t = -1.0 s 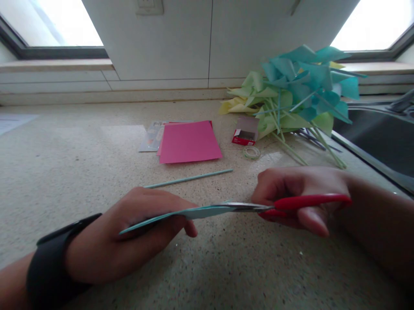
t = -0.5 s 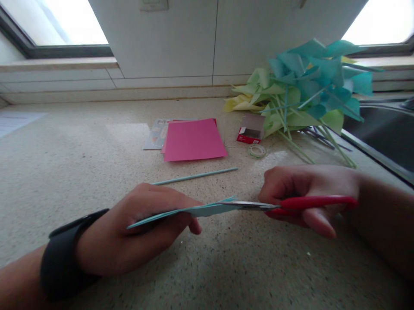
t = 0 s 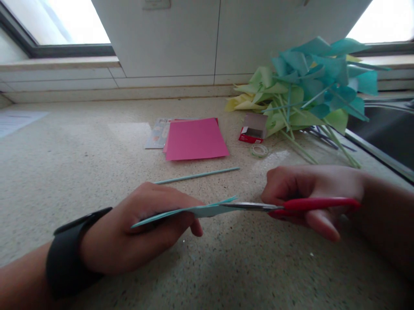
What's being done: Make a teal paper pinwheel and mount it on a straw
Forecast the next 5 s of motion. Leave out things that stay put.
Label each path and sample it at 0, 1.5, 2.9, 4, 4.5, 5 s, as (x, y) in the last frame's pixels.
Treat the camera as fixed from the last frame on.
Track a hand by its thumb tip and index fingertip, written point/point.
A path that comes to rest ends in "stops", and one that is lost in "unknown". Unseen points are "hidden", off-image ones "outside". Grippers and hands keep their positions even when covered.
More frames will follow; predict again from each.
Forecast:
teal paper sheet: (194, 211) (206, 212) (213, 214) (217, 221) (219, 224) (220, 226)
red-handled scissors: (289, 207) (286, 210) (284, 211) (281, 221) (282, 225) (283, 230)
left hand: (191, 222)/(206, 238) (195, 221)/(227, 212) (203, 221)/(236, 204) (213, 237)/(247, 210) (212, 238)/(244, 213) (215, 245)/(246, 215)
right hand: (315, 241)/(307, 219) (320, 245)/(300, 223) (316, 250)/(300, 227) (308, 274)/(293, 246) (310, 287)/(292, 247) (293, 287)/(294, 255)

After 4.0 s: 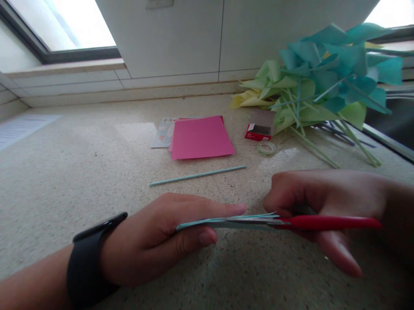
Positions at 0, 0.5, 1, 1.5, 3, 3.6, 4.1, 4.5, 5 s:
teal paper sheet: (225, 221) (227, 224) (228, 226) (229, 226) (197, 210) (188, 184) (212, 184) (215, 187) (201, 180)
red-handled scissors: (292, 222) (294, 226) (295, 231) (292, 230) (258, 195) (256, 198) stops
left hand: (222, 238)/(257, 210) (220, 239)/(254, 213) (223, 246)/(255, 215) (223, 246)/(253, 215) (224, 257)/(229, 178) (203, 209)/(214, 162) (170, 186)/(200, 159) (200, 183)/(191, 184) (188, 168)/(189, 168)
right hand: (325, 280)/(306, 248) (328, 294)/(306, 249) (308, 292)/(308, 258) (313, 297)/(304, 253) (269, 195)/(266, 191) (201, 178)/(223, 163) (222, 156)/(243, 137) (230, 159)/(247, 157) (239, 159)/(258, 169)

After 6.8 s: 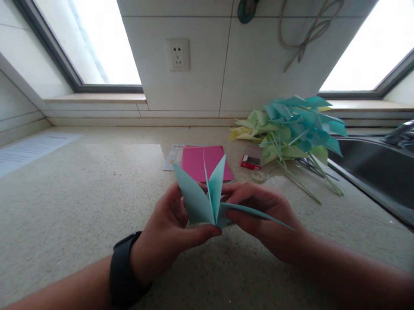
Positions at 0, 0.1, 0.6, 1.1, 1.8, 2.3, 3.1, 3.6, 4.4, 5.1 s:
teal paper sheet: (213, 207) (214, 207) (215, 206) (207, 203) (219, 217) (220, 226) (227, 237) (227, 236) (223, 233) (224, 232)
red-handled scissors: hidden hidden hidden (251, 215) (295, 213) (325, 240) (299, 249) (299, 250) (297, 247) (296, 245)
left hand: (219, 233)/(209, 189) (217, 231)/(207, 196) (213, 218)/(201, 208) (211, 216)/(205, 201) (211, 238)/(210, 214) (219, 250)/(220, 221) (219, 266)/(230, 235) stops
right hand: (225, 216)/(229, 208) (226, 218)/(230, 210) (227, 218)/(231, 212) (250, 208)/(244, 204) (296, 217)/(298, 218) (353, 306)/(323, 240) (327, 302)/(306, 252) (327, 298)/(308, 255) outside/(306, 251) (342, 306)/(302, 247)

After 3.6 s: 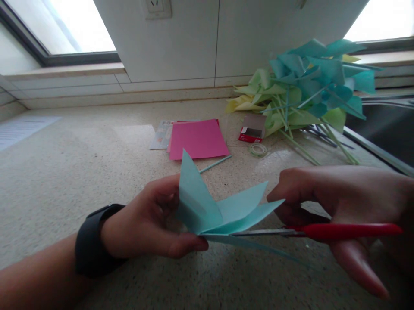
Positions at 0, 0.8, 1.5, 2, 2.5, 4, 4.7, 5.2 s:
teal paper sheet: (215, 216) (210, 213) (210, 212) (210, 211) (209, 211) (205, 205) (239, 278) outside
red-handled scissors: (310, 232) (307, 228) (307, 226) (304, 225) (304, 226) (267, 178) (275, 189) (275, 189)
left hand: (205, 250)/(213, 214) (205, 253)/(214, 216) (206, 250)/(213, 216) (207, 250)/(214, 214) (206, 252)/(213, 215) (205, 246)/(196, 202) (234, 300)/(210, 240) outside
right hand: (357, 304)/(317, 234) outside/(314, 229) unknown

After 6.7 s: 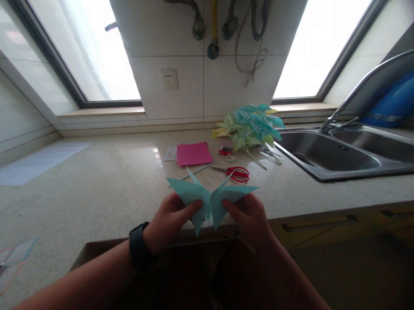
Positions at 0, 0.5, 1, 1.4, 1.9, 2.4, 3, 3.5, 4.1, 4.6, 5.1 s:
teal paper sheet: (210, 201) (208, 199) (206, 197) (208, 198) (208, 196) (202, 184) (204, 186) (204, 190) (197, 199) (197, 200) (198, 202)
left hand: (202, 202)/(201, 205) (199, 199)/(201, 201) (195, 196)/(195, 196) (197, 197)/(195, 198) (198, 197)/(198, 195) (193, 194)/(195, 187) (192, 189)/(192, 183) (194, 192)/(191, 186) (188, 200)/(173, 190) (171, 207)/(191, 201) (177, 238)/(195, 211)
right hand: (222, 201)/(222, 197) (224, 202)/(220, 196) (254, 196)/(217, 205) (223, 207)/(213, 200) (225, 204)/(217, 195) (227, 194)/(223, 187) (223, 191)/(220, 185) (220, 192)/(227, 174) (220, 198)/(209, 193) (222, 196)/(212, 194) (225, 199)/(219, 199)

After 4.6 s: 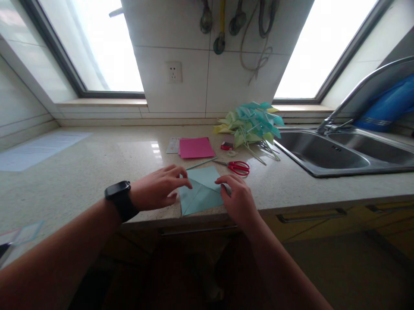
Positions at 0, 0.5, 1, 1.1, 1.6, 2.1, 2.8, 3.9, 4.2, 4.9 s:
teal paper sheet: (201, 189) (203, 191) (211, 189) (211, 189) (212, 182) (212, 175) (205, 179) (205, 182) stops
left hand: (176, 195)/(195, 190) (182, 223)/(199, 200) (204, 209)/(208, 208) (207, 207)/(210, 206) (211, 202)/(216, 199) (201, 184)/(198, 187) (212, 193)/(210, 187) (214, 198)/(214, 195) (215, 199)/(215, 195) (215, 198)/(212, 201)
right hand: (224, 187)/(215, 184) (228, 189)/(223, 189) (241, 191)/(239, 187) (232, 197)/(228, 190) (214, 200)/(208, 195) (216, 194)/(213, 195) (210, 194)/(215, 189) (211, 196)/(218, 193) (212, 197)/(218, 193) (239, 165)/(237, 163)

